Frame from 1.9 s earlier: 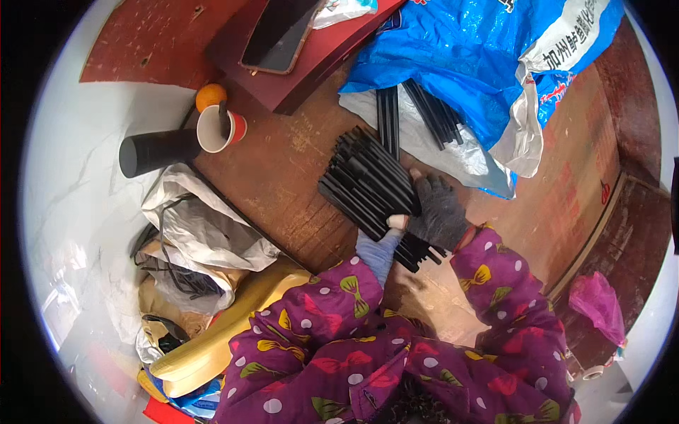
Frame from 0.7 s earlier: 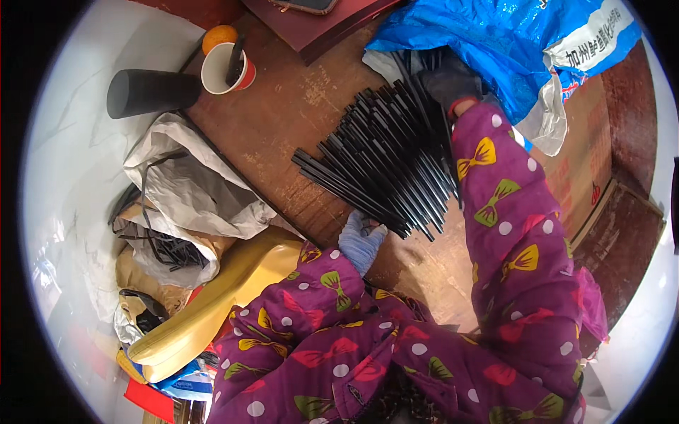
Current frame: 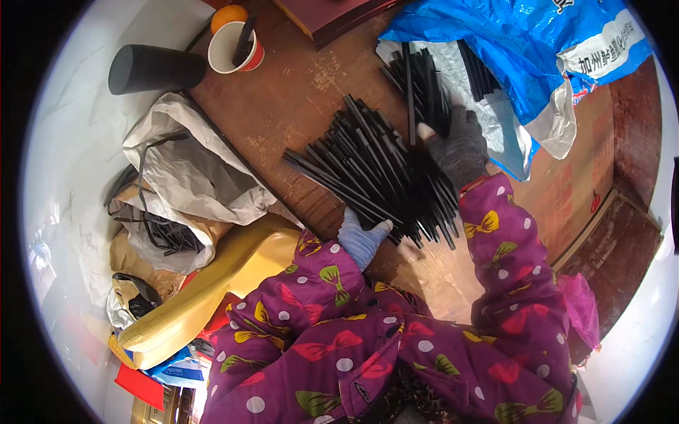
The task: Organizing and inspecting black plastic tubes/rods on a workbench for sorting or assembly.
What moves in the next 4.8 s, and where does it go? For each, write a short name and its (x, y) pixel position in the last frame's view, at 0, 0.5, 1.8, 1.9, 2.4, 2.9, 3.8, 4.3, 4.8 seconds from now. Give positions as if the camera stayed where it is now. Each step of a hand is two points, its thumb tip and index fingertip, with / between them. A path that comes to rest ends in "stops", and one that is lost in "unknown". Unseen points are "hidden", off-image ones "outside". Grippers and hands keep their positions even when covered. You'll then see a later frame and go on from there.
handful of black tubes: (424, 93) (426, 85) (434, 115) (434, 115) (434, 115) (434, 115) (434, 115) (434, 115) hidden
pair of black tubes: hidden hidden hidden hidden (467, 184) (458, 161) (464, 172) (490, 212) hidden
left hand: (384, 221)/(357, 200) (379, 223)/(367, 204) (378, 213)/(366, 224) (364, 202)/(362, 207) (350, 212)/(350, 208) (343, 220)/(344, 208) (362, 225)/(383, 199) (363, 225)/(387, 206) (353, 224)/(395, 192)
right hand: (425, 130)/(458, 102) (424, 112)/(452, 77) (487, 231)/(495, 219) (479, 243)/(491, 232) (484, 219)/(497, 214) (479, 198)/(499, 192) (468, 212)/(477, 206) (487, 253)/(493, 252) (440, 244)/(454, 241)

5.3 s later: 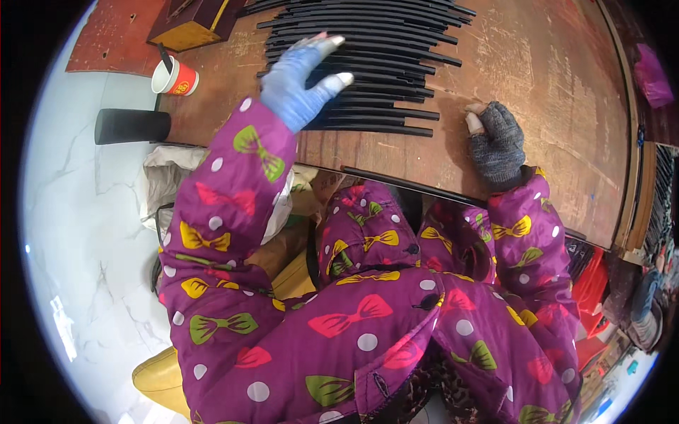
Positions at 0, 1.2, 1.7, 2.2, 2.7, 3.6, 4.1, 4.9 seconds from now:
small bunch of black tubes: hidden (321, 107) (334, 105) (327, 96) (328, 91) (324, 100) (335, 75) (339, 68)
left hand: (343, 77)/(339, 41) (352, 112)/(355, 84) (344, 107)/(347, 91) (336, 96)/(339, 76) (337, 98)/(342, 80) (321, 104)/(343, 81) (338, 82)/(359, 52) (335, 77)/(354, 53)
right hand: (472, 119)/(474, 111) (476, 116)/(475, 107) (473, 115)/(475, 108) (473, 116)/(474, 110) (473, 115)/(474, 108) (460, 98)/(467, 84) (432, 93)/(432, 77) (441, 104)/(441, 90)

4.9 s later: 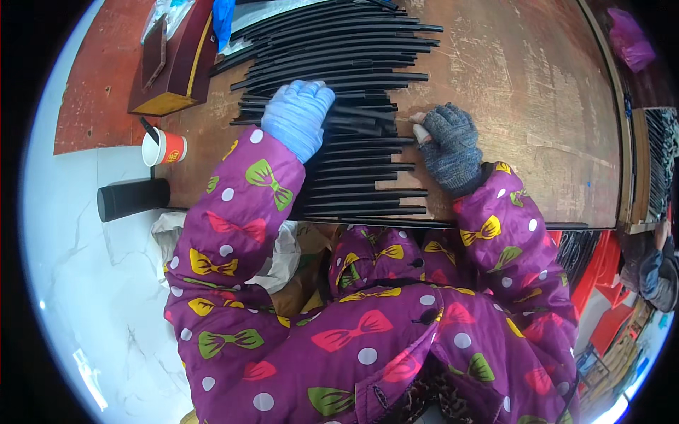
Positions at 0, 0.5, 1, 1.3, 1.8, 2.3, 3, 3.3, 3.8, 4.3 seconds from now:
small bunch of black tubes: (316, 113) (316, 122) (316, 115) (315, 110) (316, 102) (320, 103) (311, 156) (308, 147) (285, 112) (304, 144)
single black tube: hidden hidden (347, 73) (347, 72) (366, 49) (371, 51) (329, 95) (331, 96) hidden hidden
left hand: (314, 123)/(328, 96) (321, 118)/(336, 105) (313, 115)/(333, 93) (317, 107)/(332, 85) (316, 109)/(333, 75) (325, 119)/(335, 85) (309, 168)/(323, 136) (309, 154)/(325, 125) (274, 122)/(263, 93) (312, 175)/(313, 162)
right hand: (421, 133)/(419, 119) (426, 133)/(424, 119) (417, 117)/(415, 93) (416, 120)/(416, 88) (417, 105)/(421, 84) (415, 99)/(423, 92) (408, 112)/(405, 92) (411, 112)/(408, 94) (396, 131)/(408, 87) (340, 171)/(333, 124)

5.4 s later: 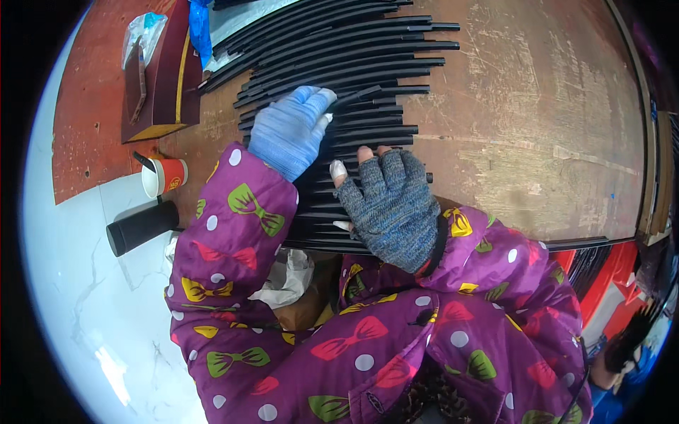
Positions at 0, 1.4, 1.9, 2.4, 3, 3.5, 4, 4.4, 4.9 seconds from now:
small bunch of black tubes: (313, 108) (313, 104) (306, 92) (303, 87) (311, 83) (305, 82) (294, 82) stops
left hand: (324, 117)/(329, 95) (318, 115)/(329, 83) (325, 100)/(334, 64) (316, 99)/(324, 65) (328, 99)/(316, 68) (328, 97)/(311, 76) (323, 92)/(302, 78) (314, 86)/(306, 62) (311, 97)/(313, 66)

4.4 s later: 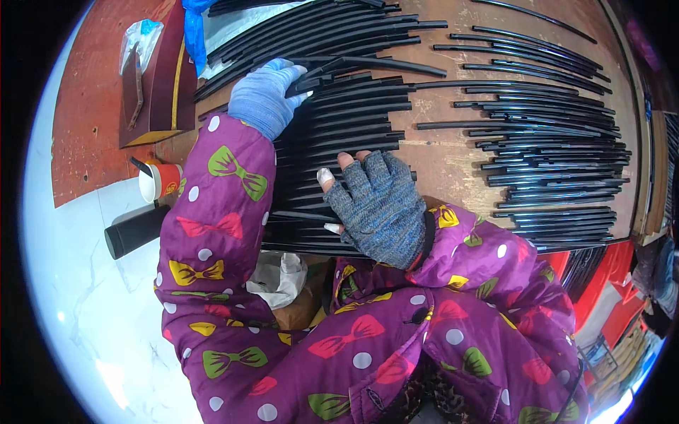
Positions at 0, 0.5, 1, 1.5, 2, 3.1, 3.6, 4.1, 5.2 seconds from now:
small bunch of black tubes: (289, 89) (287, 89) (268, 108) (289, 103) (304, 88) (288, 105) (299, 95) (284, 97) (290, 58)
left hand: (303, 93)/(296, 69) (301, 103)/(303, 73) (277, 118)/(275, 91) (309, 106)/(312, 77) (326, 98)/(320, 71) (291, 108)/(304, 79) (308, 108)/(319, 76) (287, 110)/(298, 79) (320, 61)/(309, 33)

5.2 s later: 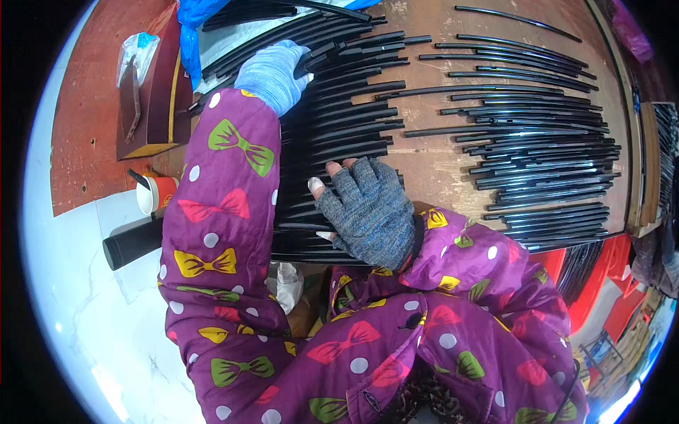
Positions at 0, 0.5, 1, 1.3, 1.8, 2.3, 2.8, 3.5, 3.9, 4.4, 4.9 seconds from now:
small bunch of black tubes: (281, 72) (282, 75) (289, 66) (288, 68) (290, 75) (234, 60) (268, 74) (258, 81) (260, 72) stops
left hand: (310, 75)/(299, 47) (309, 75)/(306, 48) (308, 76)/(304, 47) (302, 83)/(298, 54) (299, 87)/(302, 59) (232, 82)/(219, 52) (276, 86)/(270, 56) (276, 100)/(267, 66) (251, 88)/(254, 55) (246, 93)/(248, 58) (247, 88)/(252, 55)

